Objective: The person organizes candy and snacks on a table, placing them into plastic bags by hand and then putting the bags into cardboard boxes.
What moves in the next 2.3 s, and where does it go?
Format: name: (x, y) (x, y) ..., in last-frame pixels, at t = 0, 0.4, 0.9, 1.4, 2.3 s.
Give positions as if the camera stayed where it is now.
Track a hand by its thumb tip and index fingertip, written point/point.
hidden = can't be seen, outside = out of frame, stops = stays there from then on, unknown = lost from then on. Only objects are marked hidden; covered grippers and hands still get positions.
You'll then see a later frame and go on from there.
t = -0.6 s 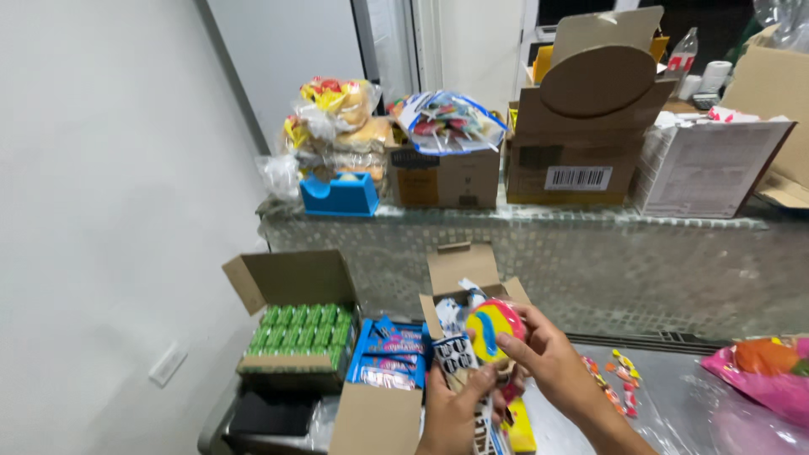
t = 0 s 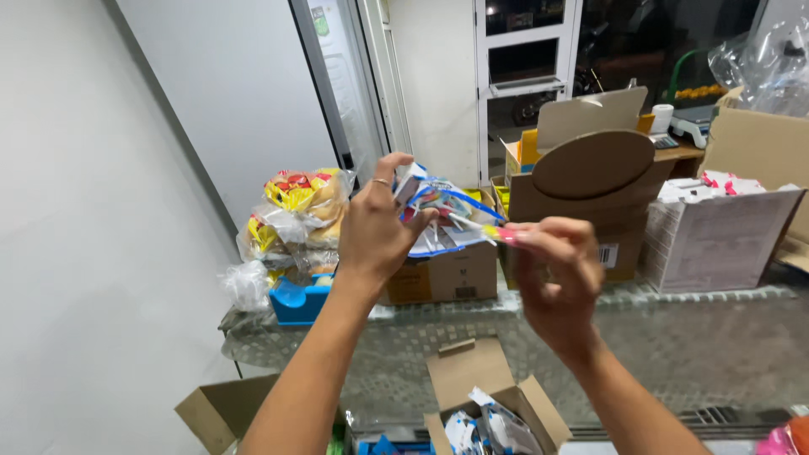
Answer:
pink, yellow and blue swirl lollipop: (504, 235) (439, 204) hidden hidden hidden
white and blue wrapped chocolate bar: (408, 187) (420, 156) (427, 163) (426, 167) outside
blue-edged plastic bag of lollipops: (445, 217) (430, 219) (434, 213) (440, 217) (440, 236)
left hand: (434, 219)/(407, 169) (422, 183)/(418, 161) (430, 189)/(427, 169) (431, 187)/(427, 173) (501, 450)/outside
right hand: (514, 250)/(517, 244) (446, 202)/(444, 206) (438, 225)/(439, 217) (463, 238)/(457, 217) outside

